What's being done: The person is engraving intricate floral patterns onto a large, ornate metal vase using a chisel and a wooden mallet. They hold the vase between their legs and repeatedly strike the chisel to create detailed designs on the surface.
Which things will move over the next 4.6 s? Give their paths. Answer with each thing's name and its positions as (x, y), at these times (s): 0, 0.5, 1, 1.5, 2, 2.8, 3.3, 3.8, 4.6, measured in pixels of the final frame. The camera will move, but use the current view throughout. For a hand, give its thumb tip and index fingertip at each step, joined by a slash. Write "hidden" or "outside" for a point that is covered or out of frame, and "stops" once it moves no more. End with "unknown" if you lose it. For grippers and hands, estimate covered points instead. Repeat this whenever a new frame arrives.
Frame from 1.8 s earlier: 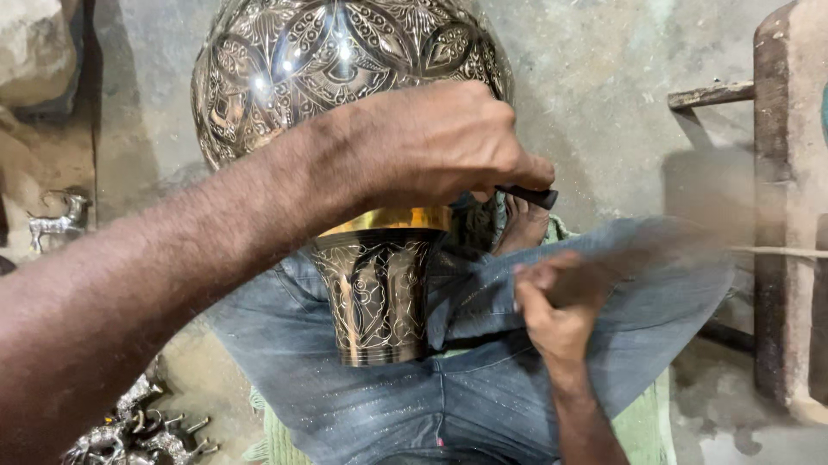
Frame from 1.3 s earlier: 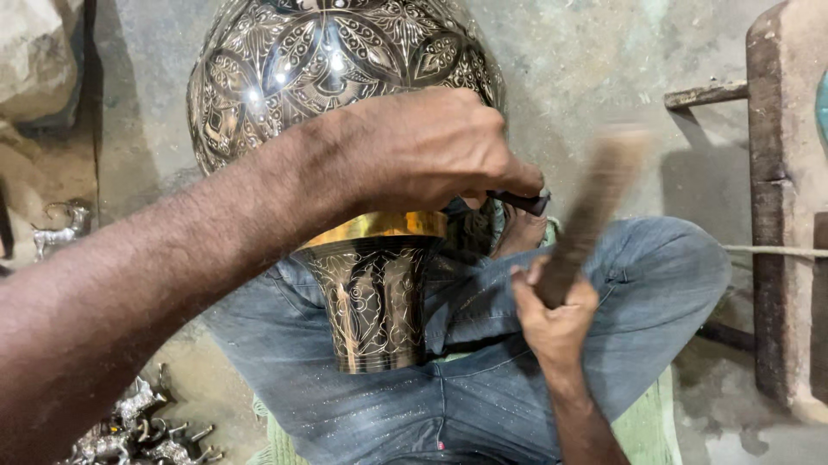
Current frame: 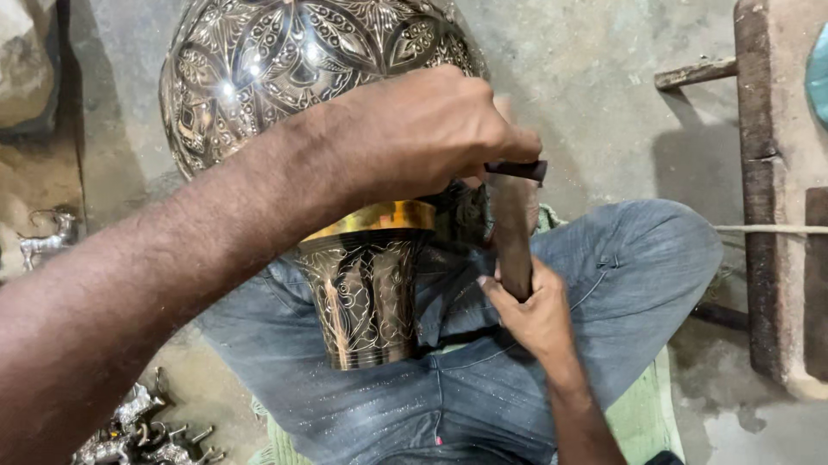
small dark metal chisel: (507, 168) (511, 180) (505, 136) (503, 145) (497, 168) (471, 208) (463, 210) (270, 198) (82, 187)
wooden stick mallet: (512, 213) (683, 256) (576, 192) (636, 221) (565, 184) (506, 235) (588, 255) (522, 225) hidden
left hand: (488, 159)/(509, 149) (487, 190)/(508, 161) (492, 143)/(516, 114) (477, 155)/(503, 126) (475, 176)/(504, 155) (406, 182)/(467, 182) (428, 210)/(472, 187) (185, 98)/(192, 92) (46, 165)/(68, 162)
right hand: (488, 283)/(502, 281) (531, 275)/(549, 287) (520, 287)/(538, 282) (570, 261)/(590, 260) (546, 266)/(559, 260) (487, 303)/(495, 295) (508, 307)/(519, 307) (491, 310)/(504, 301) (474, 80)/(472, 97)

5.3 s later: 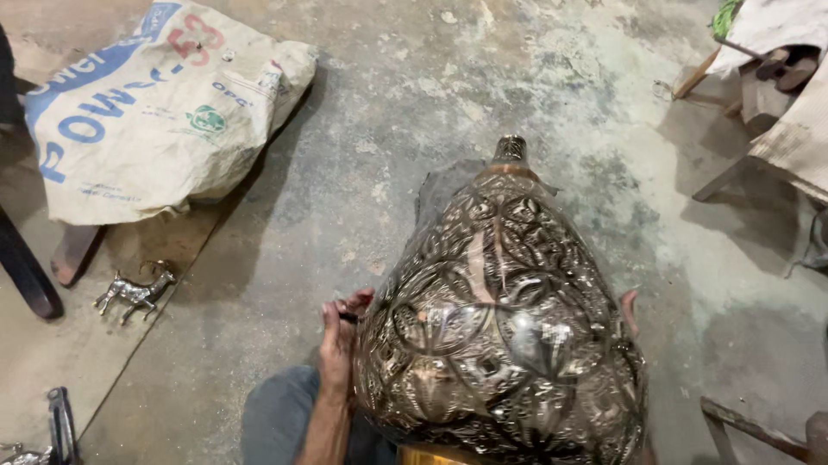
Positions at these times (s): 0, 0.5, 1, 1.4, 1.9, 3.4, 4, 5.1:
large engraved metal vase: (502, 329) (500, 352) (495, 351) (497, 364) (507, 367) (474, 450) stops
small dark metal chisel: (349, 318) (344, 310) (308, 341) (356, 351) (358, 334) outside outside outside
left hand: (323, 299)/(363, 294) (360, 309)/(357, 307) (289, 327)/(312, 318) (328, 334)/(388, 319) (334, 305)/(363, 303) outside outside outside
right hand: (604, 277)/(564, 276) (569, 327)/(533, 330) (571, 322)/(529, 324) (650, 323)/(593, 317) (577, 341)/(540, 338) outside outside outside

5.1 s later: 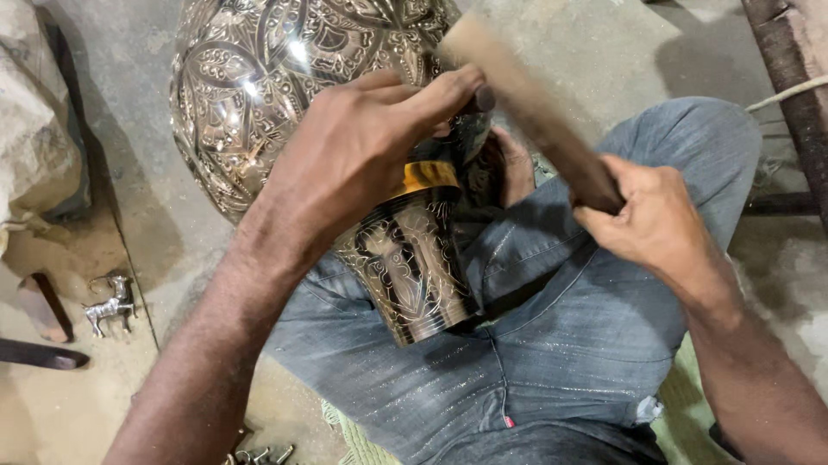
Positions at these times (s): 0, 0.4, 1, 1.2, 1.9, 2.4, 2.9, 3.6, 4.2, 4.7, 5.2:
small dark metal chisel: (468, 103) (466, 107) (470, 110) (472, 101) (482, 110) (326, 40) (400, 97) (410, 101) (405, 118) (403, 111) (400, 107)
wooden stick mallet: (537, 116) (652, 119) (532, 98) (525, 108) (679, 108) (531, 122) (509, 132) (516, 101) (516, 103) (629, 77) (513, 110)
left hand: (409, 106)/(468, 72) (436, 126)/(457, 81) (435, 117)/(454, 92) (446, 110)/(472, 88) (443, 121)/(478, 80) (353, 48)/(327, 48) (370, 98)/(395, 87) (381, 113)/(413, 86) (366, 123)/(409, 104) (368, 121)/(400, 84) (384, 127)/(415, 77)
right hand: (581, 209)/(581, 182) (587, 182)/(603, 194) (597, 185)/(597, 167) (570, 198)/(574, 171) (593, 172)/(603, 175) (549, 227)/(567, 191) (535, 224)/(539, 197) (543, 201)/(548, 185) (541, 216)/(545, 185) (520, 195)/(543, 182) (543, 198)/(558, 143)

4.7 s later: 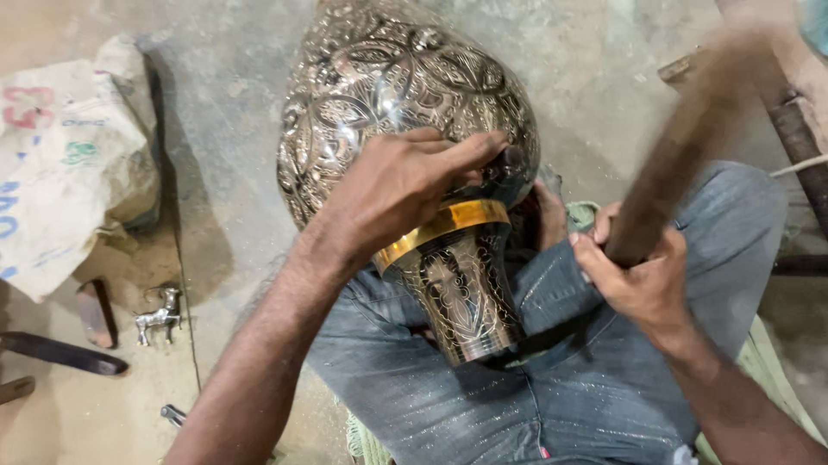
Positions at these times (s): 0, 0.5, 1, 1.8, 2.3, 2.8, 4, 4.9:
small dark metal chisel: (494, 159) (491, 156) (497, 151) (507, 162) (492, 161) hidden (419, 147) (471, 161)
wooden stick mallet: (679, 145) (571, 165) (661, 145) (572, 155) (720, 133) (548, 173) (613, 172) (657, 191)
left hand: (464, 165)/(495, 139) (473, 171)/(508, 135) (478, 174)/(504, 142) (480, 174)/(518, 139) (472, 176)/(504, 151) (474, 170)/(492, 161) (440, 162)/(434, 140) (468, 176)/(470, 151)
right hand: (582, 233)/(601, 223) (595, 239)/(610, 193) (596, 219)/(610, 202) (595, 228)/(608, 206) (604, 207)/(625, 205) (602, 228)/(604, 214) (601, 236)/(635, 183) (644, 241)/(659, 205)

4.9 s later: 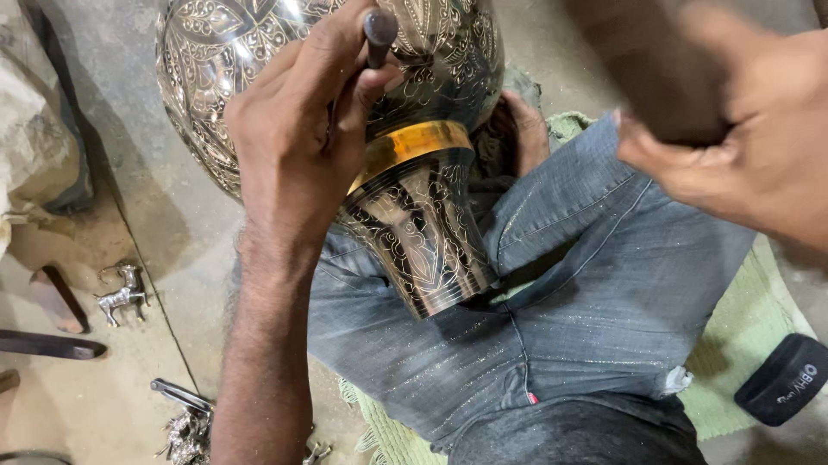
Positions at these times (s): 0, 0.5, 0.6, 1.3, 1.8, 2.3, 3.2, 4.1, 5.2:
small dark metal chisel: (378, 41) (397, 75) (387, 70) (381, 69) (390, 70) (398, 70) hidden (413, 83) hidden
wooden stick mallet: (640, 58) (556, 63) (560, 64) (620, 77) (431, 65) (608, 39) (476, 56) (506, 27) (527, 88)
left hand: (380, 68)/(369, 23) (369, 86)/(379, 46) (365, 93)/(370, 47) (353, 91)/(365, 41) (353, 81)/(373, 37) (360, 84)/(382, 49) (372, 99)/(398, 42) (396, 139)/(397, 65) (366, 110)/(370, 65)
right hand: (624, 132)/(643, 78) (618, 150)/(626, 87) (603, 137)/(620, 78) (577, 127)/(594, 71) (602, 146)/(610, 101) (567, 123)/(587, 81) (572, 111)/(577, 55) (583, 115)/(582, 80) (626, 128)/(639, 117)

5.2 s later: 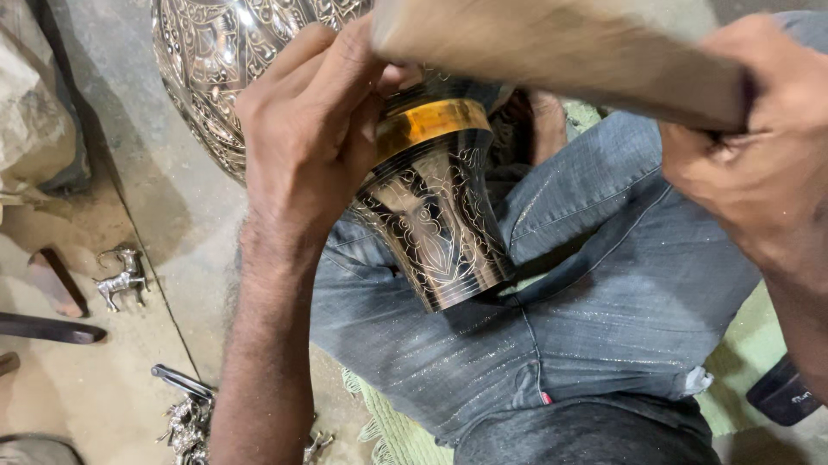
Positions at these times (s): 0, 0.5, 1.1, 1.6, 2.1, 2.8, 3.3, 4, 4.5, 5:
small dark metal chisel: hidden (449, 35) (101, 91) (171, 247) (310, 58) (321, 68) (306, 91) hidden hidden hidden
wooden stick mallet: (563, 58) (571, 52) (805, 48) outside outside outside outside (434, 49) (429, 68) (418, 51)
left hand: (385, 75)/(395, 16) (396, 67)/(428, 19) (212, 88)/(164, 74) (206, 249)/(171, 241) (313, 72)/(282, 20) (321, 86)/(302, 51) (332, 100)/(293, 66) (290, 114)/(297, 83) (290, 116)/(297, 79) (309, 104)/(315, 93)
right hand: (676, 104)/(692, 91) (647, 115)/(649, 80) (710, 102)/(745, 93) (663, 118)/(673, 105) (654, 122)/(670, 63) (611, 103)/(609, 58) (618, 84)/(618, 27) (593, 117)/(611, 69) (583, 126)/(608, 71) (577, 97)/(599, 63)

